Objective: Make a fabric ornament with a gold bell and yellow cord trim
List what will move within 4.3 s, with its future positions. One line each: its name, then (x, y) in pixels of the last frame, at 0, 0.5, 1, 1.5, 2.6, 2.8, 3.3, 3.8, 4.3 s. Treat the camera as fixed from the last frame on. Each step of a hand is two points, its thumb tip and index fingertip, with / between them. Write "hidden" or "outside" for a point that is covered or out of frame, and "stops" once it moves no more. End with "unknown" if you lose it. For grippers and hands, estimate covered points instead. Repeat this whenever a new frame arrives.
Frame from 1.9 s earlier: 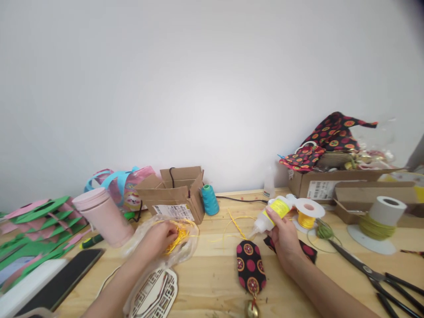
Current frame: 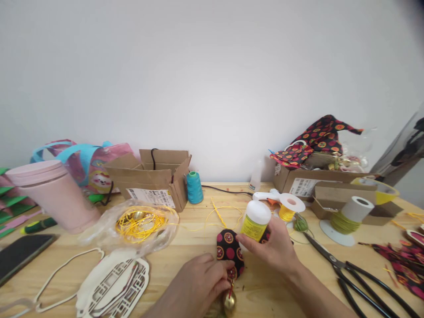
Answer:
white glue bottle with yellow label: (255, 222) (253, 227) (255, 223) (255, 223) (258, 221) (258, 219) (272, 209) stops
left hand: (227, 278)/(233, 267) (228, 281)/(232, 270) (227, 280)/(233, 269) (227, 279)/(233, 269) (226, 279)/(234, 268) (228, 279)/(234, 267) (236, 251)/(237, 256) (239, 247)/(242, 253) (234, 258)/(239, 253)
right hand: (238, 232)/(252, 232) (237, 240)/(247, 236) (238, 234)/(251, 231) (239, 235)/(252, 233) (239, 233)/(254, 231) (242, 228)/(252, 225) (266, 203)/(264, 201) (271, 202)/(268, 201) (270, 202)/(267, 201)

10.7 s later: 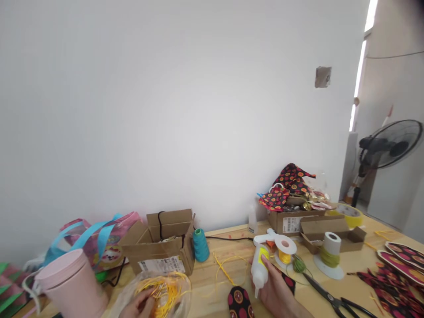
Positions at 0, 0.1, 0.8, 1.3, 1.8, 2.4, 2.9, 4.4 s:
white glue bottle with yellow label: (260, 266) (260, 265) (256, 263) (246, 281) (246, 282) (248, 280) (259, 265) (251, 280)
right hand: (260, 255)/(253, 257) (260, 256)/(254, 256) (247, 271)/(251, 267) (238, 296)/(242, 285) (238, 298)/(242, 289) (239, 295)/(244, 290) (251, 266)/(253, 265) (242, 295)/(248, 288)

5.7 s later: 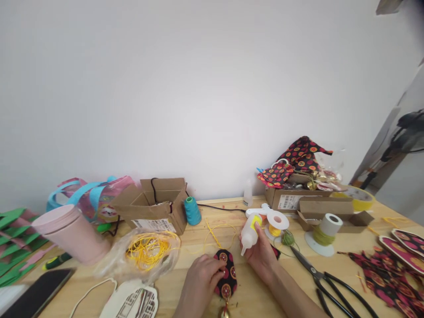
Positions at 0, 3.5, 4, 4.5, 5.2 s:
white glue bottle with yellow label: (251, 231) (344, 256) (352, 264) stops
white spool of olive green cord: (324, 233) (324, 233) (324, 233) (310, 235) (306, 241)
right hand: (254, 222)/(249, 222) (338, 266)/(342, 255) (331, 217)/(330, 205) (324, 226)/(320, 220) (320, 238)/(319, 234)

